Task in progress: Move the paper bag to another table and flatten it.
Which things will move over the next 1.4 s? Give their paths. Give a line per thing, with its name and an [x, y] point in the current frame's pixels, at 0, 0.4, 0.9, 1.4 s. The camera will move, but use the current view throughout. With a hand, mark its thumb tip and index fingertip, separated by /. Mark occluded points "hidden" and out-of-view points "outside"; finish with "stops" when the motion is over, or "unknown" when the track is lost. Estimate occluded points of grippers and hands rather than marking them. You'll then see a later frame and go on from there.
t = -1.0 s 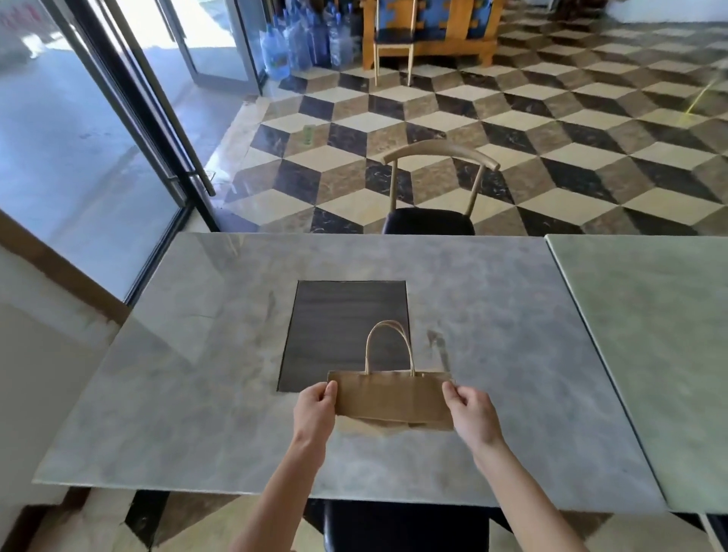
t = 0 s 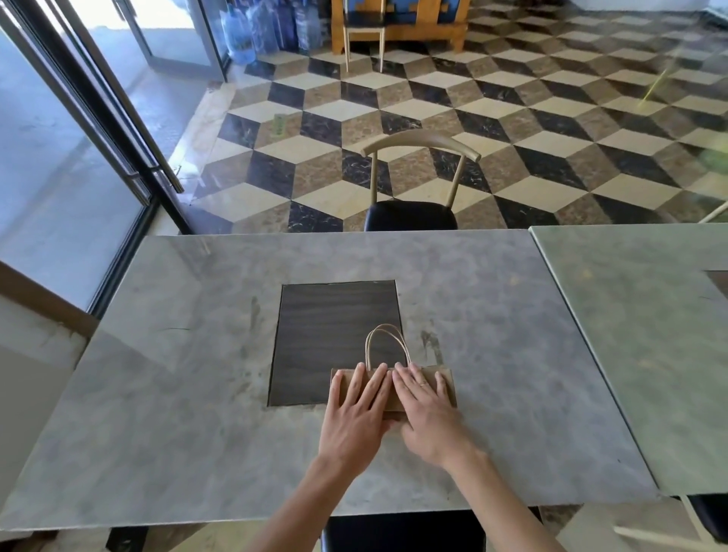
left hand: [393, 421]/[386, 376] [393, 420]/[384, 379] [383, 433]/[374, 391] [384, 408]/[377, 379]
right hand: [408, 416]/[396, 367] [401, 428]/[400, 380] [410, 452]/[405, 383] [416, 415]/[402, 376]

